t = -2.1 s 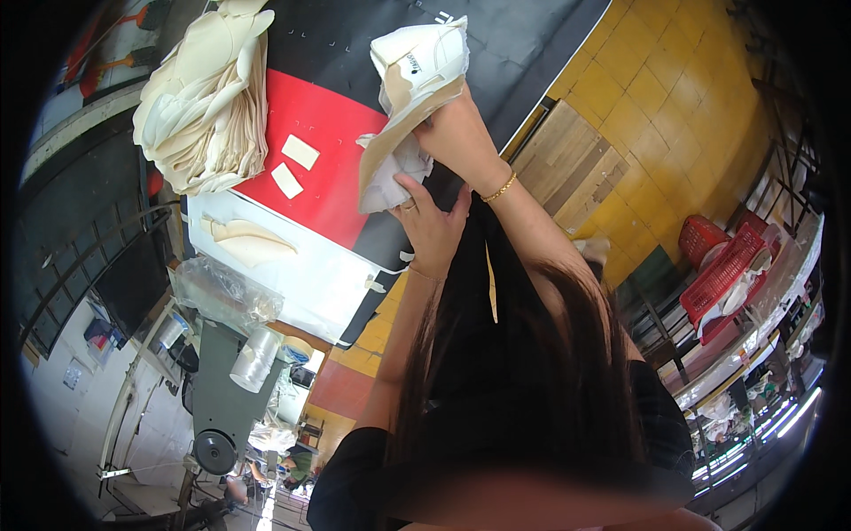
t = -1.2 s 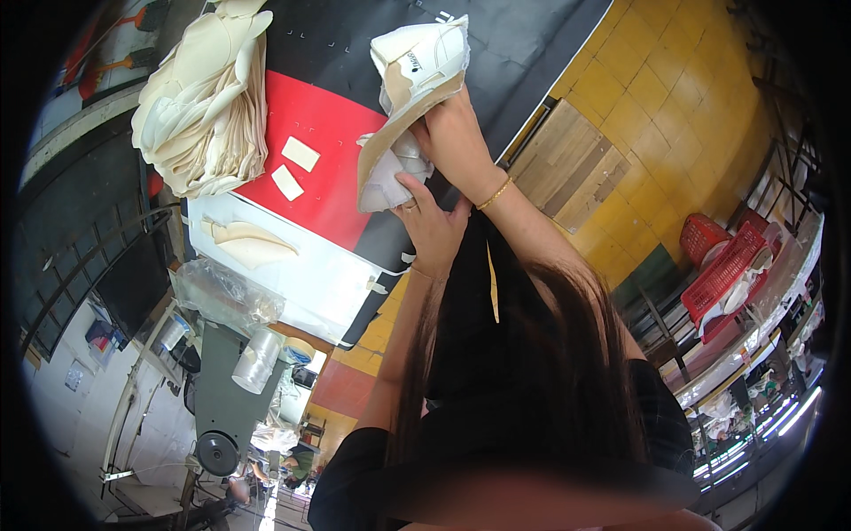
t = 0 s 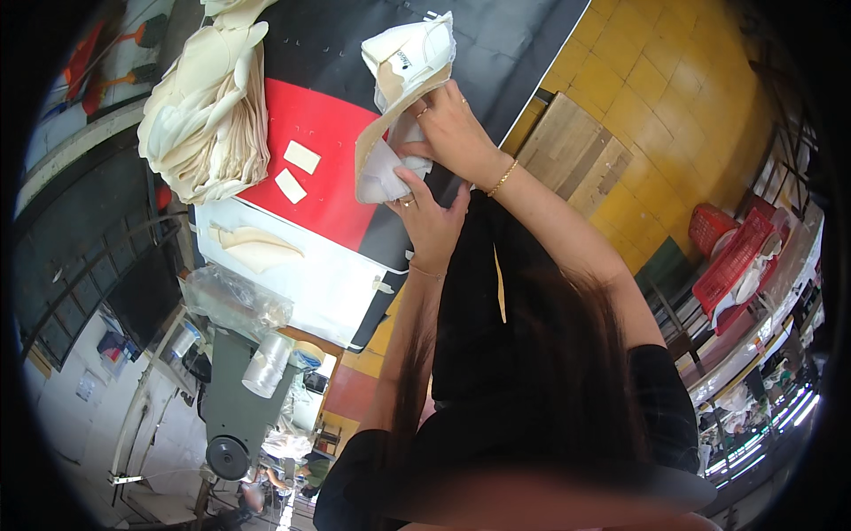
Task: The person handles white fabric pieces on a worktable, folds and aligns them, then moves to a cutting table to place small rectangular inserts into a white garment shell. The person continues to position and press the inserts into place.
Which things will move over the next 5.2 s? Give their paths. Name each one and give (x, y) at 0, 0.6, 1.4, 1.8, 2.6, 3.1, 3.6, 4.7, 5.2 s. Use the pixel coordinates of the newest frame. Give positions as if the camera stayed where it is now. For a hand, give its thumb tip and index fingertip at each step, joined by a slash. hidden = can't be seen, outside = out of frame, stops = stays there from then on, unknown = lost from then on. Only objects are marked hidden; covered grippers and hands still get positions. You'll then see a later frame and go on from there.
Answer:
white shoe upper with tan trim: (402, 101) (397, 100) (402, 95) (404, 96) (407, 96) (406, 95) (407, 95) (406, 103) (448, 93)
left hand: (466, 182)/(392, 166) (468, 183)/(391, 168) (468, 181)/(391, 167) (471, 181)/(395, 164) (472, 182)/(398, 164) (471, 181)/(397, 164) (471, 181)/(397, 164) (465, 193)/(407, 169) (471, 179)/(376, 154)
right hand: (408, 137)/(397, 94) (421, 142)/(416, 136) (421, 144)/(412, 133) (420, 147)/(416, 133) (424, 151)/(412, 135) (414, 146)/(406, 133) (425, 152)/(420, 139) (473, 214)/(470, 205) (423, 142)/(411, 115)

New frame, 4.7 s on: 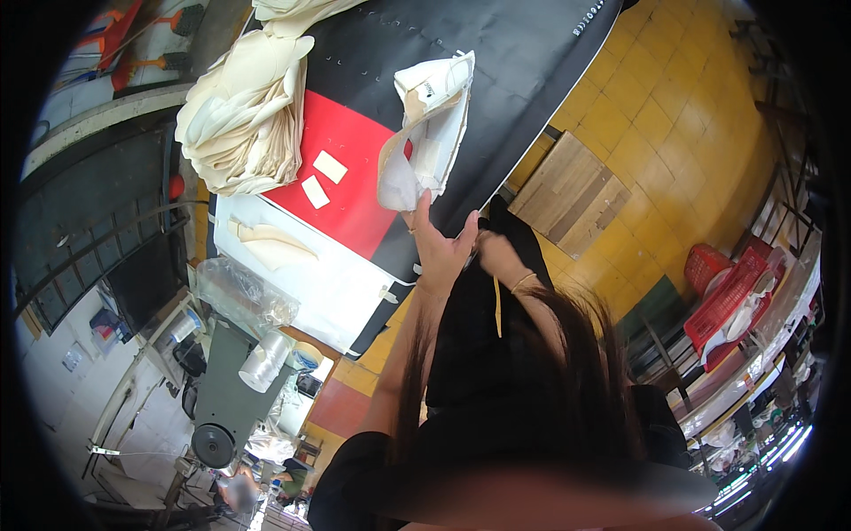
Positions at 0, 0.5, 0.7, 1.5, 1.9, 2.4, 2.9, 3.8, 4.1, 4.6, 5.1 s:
white shoe upper with tan trim: (428, 130) (469, 126) (463, 99) (351, 164) (405, 117) (480, 124) (456, 126) (437, 107) (438, 93) stops
left hand: (473, 216)/(424, 189) (481, 202)/(406, 171) (536, 186)/(505, 123) (291, 148)/(292, 131) (416, 148)/(400, 137) (465, 169)/(465, 153) (468, 175)/(472, 161) (453, 166)/(445, 156) (436, 175)/(427, 182) (350, 30)/(348, 21) outside
right hand: (478, 238)/(476, 230) (441, 167)/(432, 142) (440, 165)/(436, 129) (560, 135)/(550, 128) (524, 141)/(513, 133) (548, 110)/(544, 98) (525, 35)/(498, 32) (510, 12)/(486, 21) outside outside outside

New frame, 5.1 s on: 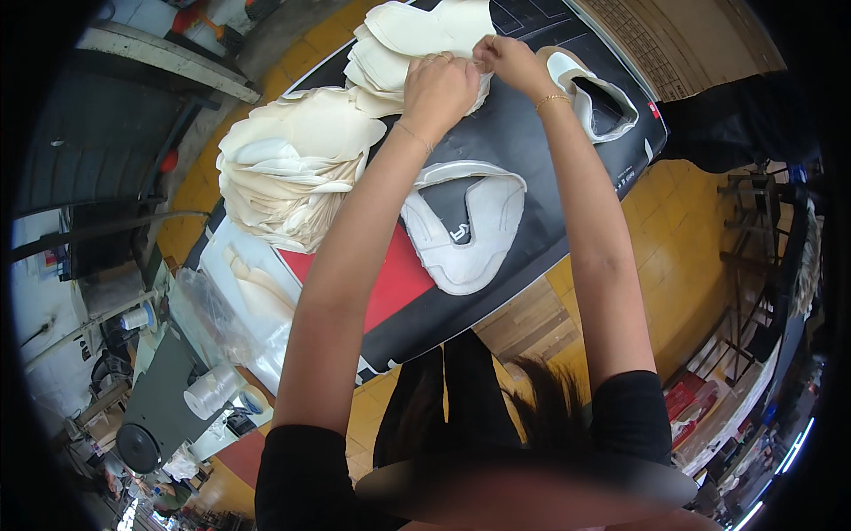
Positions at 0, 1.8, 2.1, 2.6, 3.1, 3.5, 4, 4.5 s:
cream fabric lining piece: (429, 28) (490, 285) (474, 282) (461, 276) (455, 266) stops
left hand: (469, 72)/(460, 70) (454, 274)/(448, 245) (454, 277)/(440, 249) (445, 281)/(432, 252) stops
right hand: (478, 51)/(475, 50) (500, 268)/(508, 250) (478, 272)/(487, 252) (468, 275)/(479, 256) unknown

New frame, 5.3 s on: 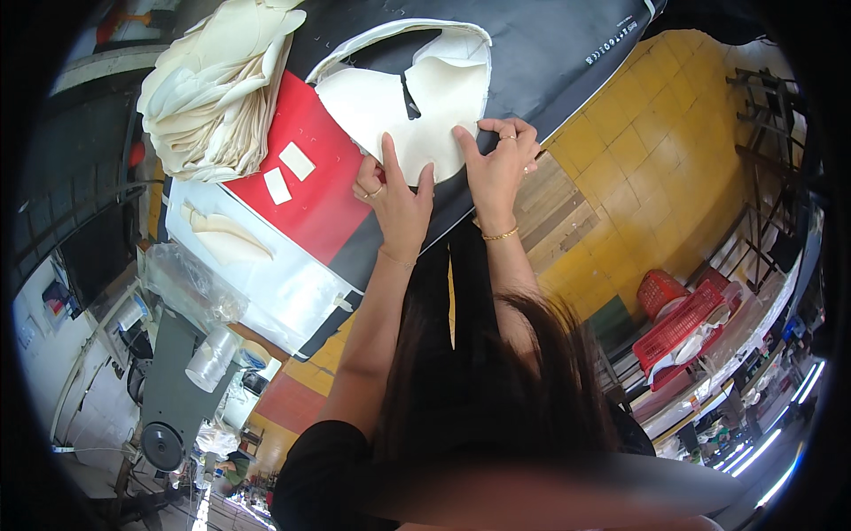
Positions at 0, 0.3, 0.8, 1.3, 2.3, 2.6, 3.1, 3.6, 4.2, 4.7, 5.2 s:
white shoe upper with tan trim: (452, 53) (452, 53) (452, 53) (452, 53) (458, 104) (455, 121) (453, 137) (444, 109) (431, 90) stops
cream fabric lining piece: (415, 125) (412, 124) (412, 127) (438, 127) (417, 155) (420, 173) (422, 191) (389, 176) (369, 140) (409, 154) (412, 152)
left hand: (429, 169)/(385, 136) (429, 169)/(387, 137) (430, 170)/(385, 140) (448, 84)/(437, 52) (474, 97)/(472, 98) (472, 104)/(475, 112) (473, 123)/(478, 128) (457, 83)/(455, 87) (457, 149)/(447, 150) (462, 216)/(476, 188) (464, 209)/(474, 184)
right hand: (458, 135)/(480, 125) (460, 136)/(468, 133) (461, 146)/(469, 146) (455, 117)/(487, 102) (457, 137)/(462, 143) (462, 155)/(465, 164) (460, 175)/(463, 188) (428, 186)/(437, 190) (467, 128)/(483, 114) (481, 155)/(489, 142) (492, 149)/(495, 146)

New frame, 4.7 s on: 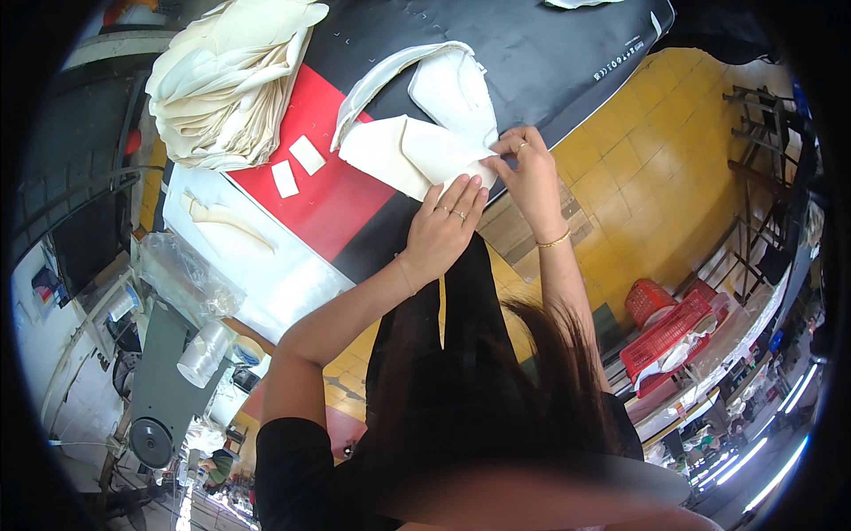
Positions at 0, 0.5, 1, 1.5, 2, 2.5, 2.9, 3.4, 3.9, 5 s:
white shoe upper with tan trim: (449, 96) (449, 96) (449, 96) (449, 96) (449, 96) (449, 96) (449, 96) (447, 78) (451, 75) (432, 75)
cream fabric lining piece: (419, 155) (421, 154) (421, 152) (419, 149) (420, 147) (419, 140) (418, 137) (419, 138) (422, 133) (431, 146)
left hand: (467, 219)/(482, 192) (469, 212)/(480, 188) (470, 211)/(480, 188) (468, 206)/(484, 178) (469, 204)/(483, 174) (469, 205)/(482, 178) (463, 199)/(466, 165) (461, 196)/(474, 154) (461, 192)/(471, 143) (471, 204)/(477, 168)
right hand: (489, 160)/(497, 148) (499, 155)/(503, 152) (495, 155)/(501, 151) (512, 151)/(521, 142) (489, 135)/(488, 129) (490, 130)/(488, 123) (487, 123)/(487, 114) (490, 115)/(489, 110) (483, 108)/(492, 107) (468, 178)/(466, 126)

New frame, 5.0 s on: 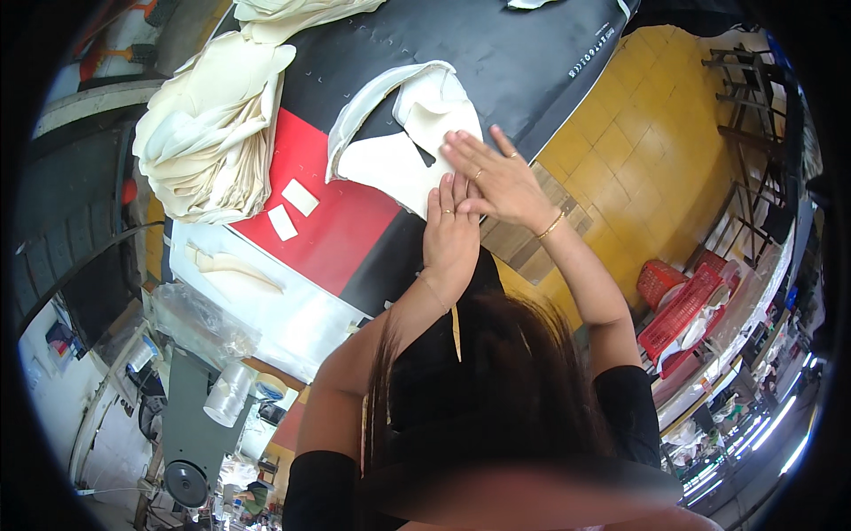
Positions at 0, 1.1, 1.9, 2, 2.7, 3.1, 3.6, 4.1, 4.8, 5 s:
white shoe upper with tan trim: (406, 106) (379, 97) (383, 100) (381, 100) (377, 102) (399, 93) (428, 59) (389, 74) (364, 87) (361, 83)
cream fabric lining piece: (419, 170) (416, 169) (420, 169) (422, 169) (416, 168) (430, 166) (432, 130) (399, 129) (385, 132) (380, 128)
left hand: (467, 220)/(467, 184) (468, 220)/(470, 183) (466, 218)/(469, 180) (466, 217)/(470, 179) (470, 218)/(473, 181) (347, 125)/(327, 115) (352, 103)/(345, 88) (334, 109)/(325, 98) (327, 116)/(320, 108) (328, 117)/(322, 108)
right hand: (459, 197)/(450, 145) (425, 136)/(400, 108) (437, 119)/(416, 89) (433, 116)/(415, 87) (425, 136)/(409, 103) (465, 148)/(487, 118) (430, 204)/(424, 152) (415, 204)/(416, 139) (388, 193)/(399, 121) (376, 191)/(386, 116)

